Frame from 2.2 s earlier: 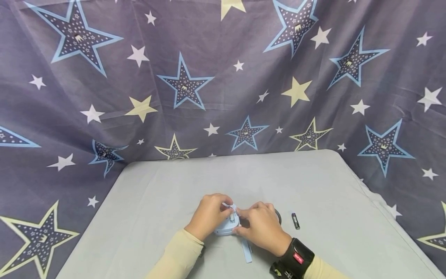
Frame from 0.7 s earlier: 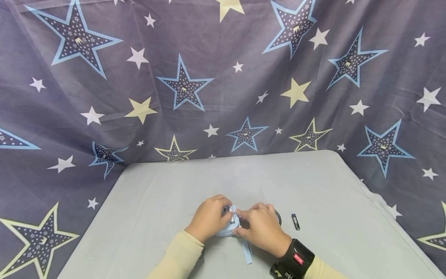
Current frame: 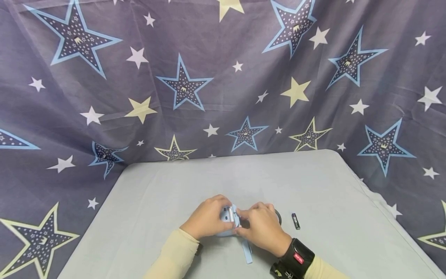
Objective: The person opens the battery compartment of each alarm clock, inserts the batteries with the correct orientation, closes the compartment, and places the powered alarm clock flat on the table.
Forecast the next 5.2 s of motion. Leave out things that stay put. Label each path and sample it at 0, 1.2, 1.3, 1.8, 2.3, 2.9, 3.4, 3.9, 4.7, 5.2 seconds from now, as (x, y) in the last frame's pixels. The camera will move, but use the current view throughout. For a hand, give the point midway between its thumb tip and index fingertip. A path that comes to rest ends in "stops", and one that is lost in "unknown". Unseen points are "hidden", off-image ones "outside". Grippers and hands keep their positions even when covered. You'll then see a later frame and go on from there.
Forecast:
left hand: (228, 213) (227, 218) (227, 218) (226, 218) (226, 218) (226, 218) (225, 218) (226, 218) (227, 220) (226, 224)

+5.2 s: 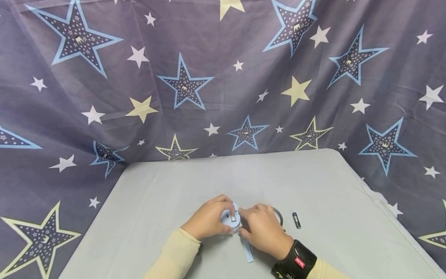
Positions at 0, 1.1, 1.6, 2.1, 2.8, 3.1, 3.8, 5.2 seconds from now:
light blue battery cover: (249, 252) hidden hidden hidden (241, 246) (239, 237) (238, 217) (234, 213)
right hand: (232, 219) (238, 241) (239, 245) (240, 245) (238, 237) (235, 228) (233, 212) (229, 208)

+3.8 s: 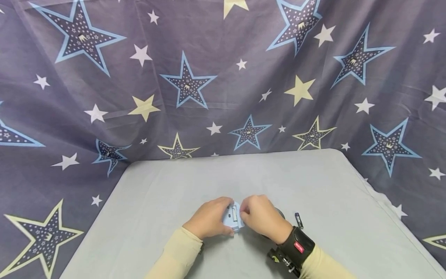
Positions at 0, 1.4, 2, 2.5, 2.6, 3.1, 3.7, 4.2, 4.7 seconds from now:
right hand: (236, 212) (232, 207) (231, 207) (231, 208) (231, 208) (233, 208) (233, 206) (234, 205) (249, 199)

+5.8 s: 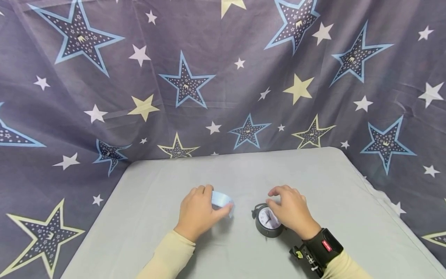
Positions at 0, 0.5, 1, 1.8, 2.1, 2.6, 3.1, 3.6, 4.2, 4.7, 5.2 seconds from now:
left hand: (215, 199) (211, 194) (210, 195) (211, 198) (211, 198) (212, 199) (212, 198) (212, 198) (211, 196) (216, 192) (224, 194)

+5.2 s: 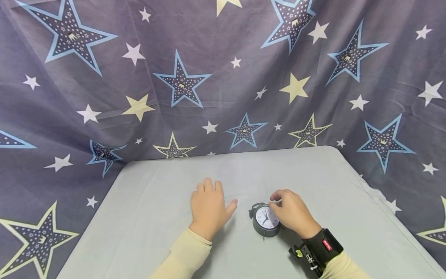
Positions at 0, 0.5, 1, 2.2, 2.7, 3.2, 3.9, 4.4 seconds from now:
black twin-bell alarm clock: (266, 219) (266, 219) (266, 220) (265, 219) (263, 219) (262, 219) (262, 217) (260, 210)
left hand: (221, 195) (240, 206) (249, 214) (247, 221) (246, 218) (246, 216) (246, 207) (247, 204)
right hand: (264, 200) (265, 201) (264, 203) (264, 206) (262, 205) (259, 203) (257, 203) (254, 202)

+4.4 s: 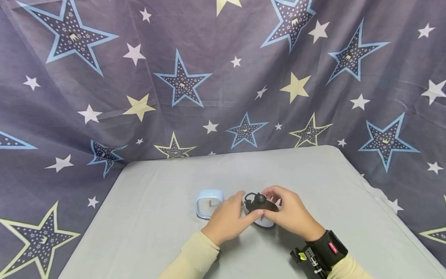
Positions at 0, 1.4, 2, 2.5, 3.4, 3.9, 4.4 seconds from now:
black twin-bell alarm clock: (261, 210) (252, 208) (254, 209) (254, 210) stops
left hand: (248, 203) (243, 206) (243, 209) (244, 209) (244, 213) stops
right hand: (255, 202) (244, 212) (254, 201) (258, 198) (261, 210) (256, 209) (256, 209)

